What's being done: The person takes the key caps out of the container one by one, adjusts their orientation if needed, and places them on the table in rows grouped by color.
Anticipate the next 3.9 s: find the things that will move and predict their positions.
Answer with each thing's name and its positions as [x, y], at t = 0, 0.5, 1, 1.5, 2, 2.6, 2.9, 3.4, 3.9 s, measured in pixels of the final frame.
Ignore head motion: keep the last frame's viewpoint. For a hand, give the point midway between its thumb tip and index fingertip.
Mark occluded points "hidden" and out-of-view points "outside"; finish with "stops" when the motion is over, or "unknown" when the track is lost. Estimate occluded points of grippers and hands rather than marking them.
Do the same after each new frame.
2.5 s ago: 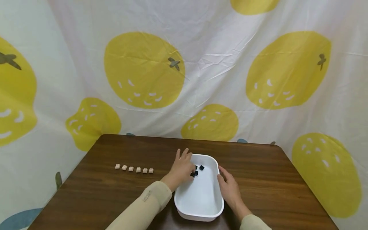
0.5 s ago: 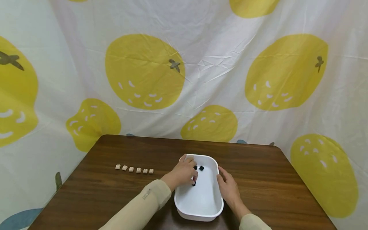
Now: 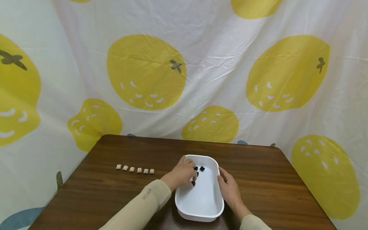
black keycap: [193, 183] [192, 185] [192, 186] [193, 186] [194, 186] [196, 183] [187, 166] [150, 171] hidden
left hand: [195, 181] [193, 183] [193, 182] [194, 184] [195, 183] [196, 179] [186, 165] [154, 168] unknown

